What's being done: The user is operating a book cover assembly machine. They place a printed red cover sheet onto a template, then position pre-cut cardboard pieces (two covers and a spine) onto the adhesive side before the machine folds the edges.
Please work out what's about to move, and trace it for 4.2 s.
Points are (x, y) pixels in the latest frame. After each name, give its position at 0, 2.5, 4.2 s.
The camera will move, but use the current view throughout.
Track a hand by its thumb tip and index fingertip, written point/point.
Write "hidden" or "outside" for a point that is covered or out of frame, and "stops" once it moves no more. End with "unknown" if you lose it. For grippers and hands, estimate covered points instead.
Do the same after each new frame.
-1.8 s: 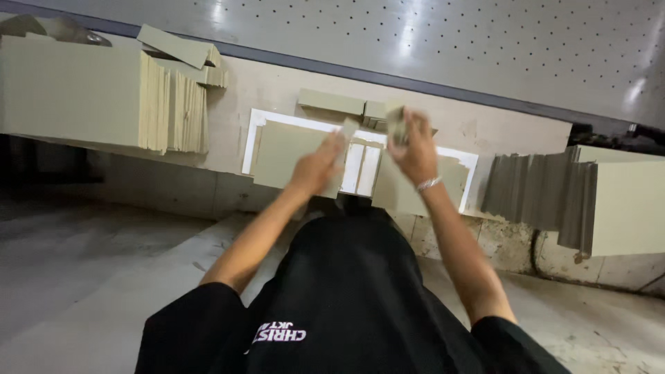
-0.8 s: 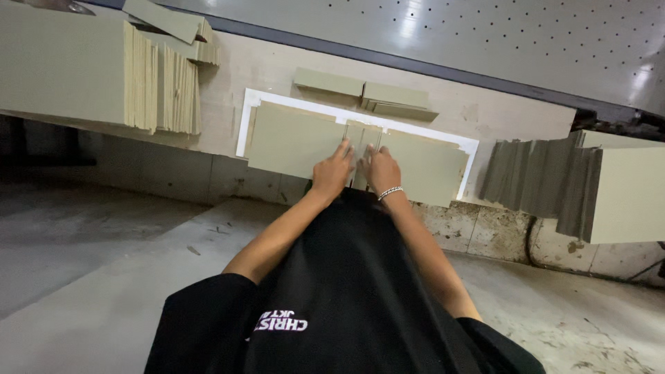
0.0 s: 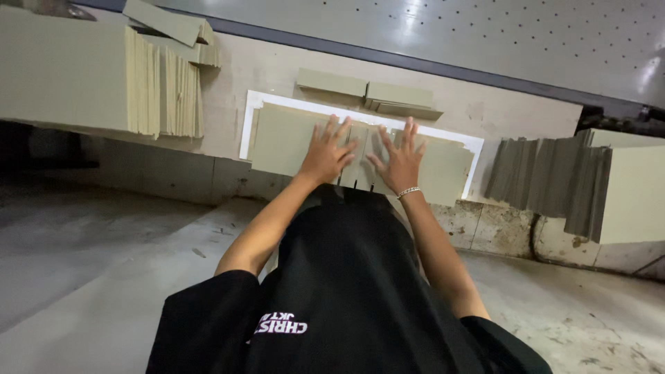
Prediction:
red cover sheet with white back: hidden outside (225, 22)
right hand: (367, 158)/(379, 127) outside (348, 195)/(370, 150)

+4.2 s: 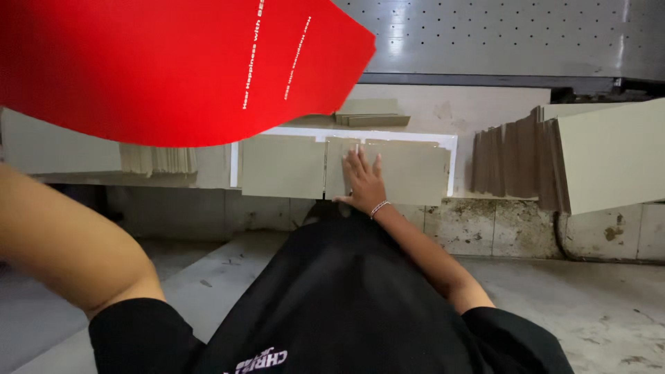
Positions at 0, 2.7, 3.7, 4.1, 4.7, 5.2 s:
red cover sheet with white back: (187, 68) (253, 119) (337, 168) stops
left hand: (0, 59)/(3, 37) (147, 99)/(139, 88) (236, 156)/(237, 138) (239, 156)/(240, 138) (244, 160)/(245, 143) (247, 156)/(247, 139)
right hand: (332, 206)/(343, 161) (410, 136)/(416, 120) (441, 172)/(447, 154) (442, 172)/(448, 155) (443, 171)/(446, 157) (438, 167)/(442, 150)

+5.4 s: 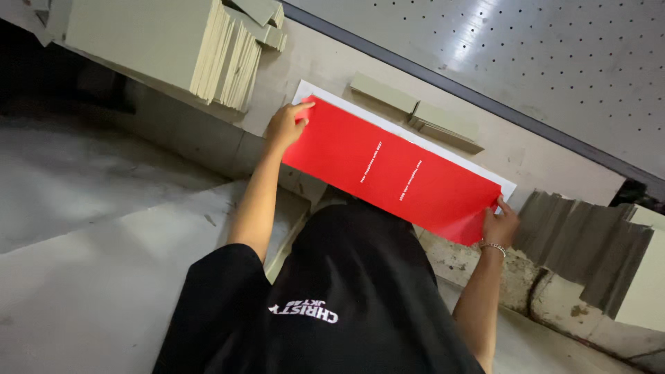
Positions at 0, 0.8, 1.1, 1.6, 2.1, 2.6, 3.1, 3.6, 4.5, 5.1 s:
red cover sheet with white back: (392, 171) (391, 171) (391, 171) (393, 167) (393, 167) (393, 167) (393, 167) (393, 167) (393, 167) (433, 115)
left hand: (312, 124)/(321, 106) (312, 125)/(319, 100) (313, 126)/(319, 102) (329, 124)/(336, 99) (340, 123)/(336, 97) (356, 144)/(355, 116) (343, 136)/(341, 109) (391, 155)/(403, 135) (373, 194)/(392, 196) (336, 91)/(333, 85)
right hand: (489, 209)/(501, 194) (485, 211)/(501, 195) (486, 211)/(502, 195) (457, 190)/(466, 187) (442, 175)/(468, 160) (468, 186)/(499, 175) (397, 161)/(414, 147) (454, 188)/(477, 174) (393, 207)/(388, 184) (539, 178)/(547, 179)

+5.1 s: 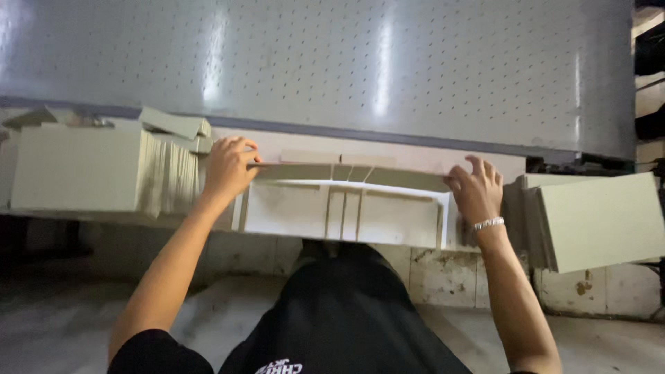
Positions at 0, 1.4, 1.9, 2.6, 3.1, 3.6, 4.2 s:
large grey cardboard panel: (294, 172) (280, 94) stops
large grey cardboard panel: (407, 180) (379, 102) stops
narrow cardboard spine strip: (341, 172) (322, 97) stops
narrow cardboard spine strip: (359, 173) (336, 98) stops
red cover sheet with white back: (350, 165) (261, 99) stops
large grey cardboard panel: (78, 168) (77, 176) (80, 143) (253, 200) (281, 219) (282, 212) (285, 214)
large grey cardboard panel: (605, 221) (601, 242) (412, 232) (398, 224) stops
narrow cardboard spine strip: (368, 164) (368, 164) (368, 164) (368, 164) (368, 164) (368, 164) (354, 161)
left hand: (264, 174)/(259, 170) (96, 230)/(102, 193) (71, 206)/(76, 205) (267, 240)/(281, 220) (311, 250)/(321, 239) (315, 248)/(320, 235) (300, 165)/(308, 150)
right hand: (449, 184)/(455, 182) (625, 313)/(604, 251) (414, 255)/(386, 238) (388, 252)/(372, 230) (371, 257)/(373, 229) (381, 223)/(391, 206) (358, 175)/(358, 158)

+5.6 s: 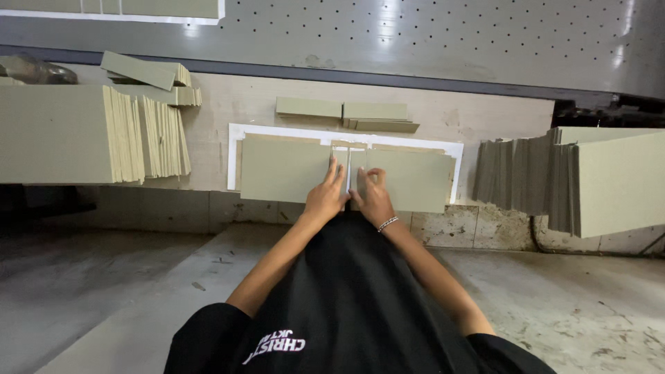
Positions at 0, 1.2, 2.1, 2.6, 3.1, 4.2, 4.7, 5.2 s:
left hand: (350, 202)/(344, 172) (338, 195)/(340, 166) (308, 177)/(294, 157) (295, 171)/(258, 144) (286, 174)/(262, 148) (301, 165)/(281, 154) unknown
right hand: (352, 196)/(361, 174) (349, 183)/(355, 154) (381, 184)/(398, 159) (391, 177)/(432, 150) (394, 178)/(438, 148) outside outside outside

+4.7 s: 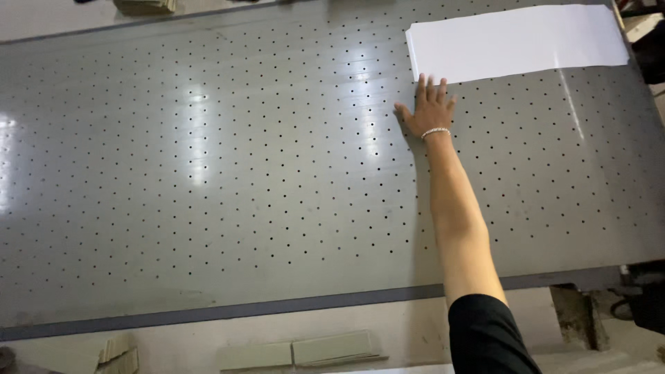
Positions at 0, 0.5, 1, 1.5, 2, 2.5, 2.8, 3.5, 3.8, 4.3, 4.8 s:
red cover sheet with white back: (516, 42) (469, 108) outside hidden outside outside outside outside outside outside outside
right hand: (400, 111)/(422, 81) (400, 164)/(403, 166) (323, 351)/(336, 332) (390, 346)/(393, 318) outside/(433, 373) outside outside outside outside outside outside

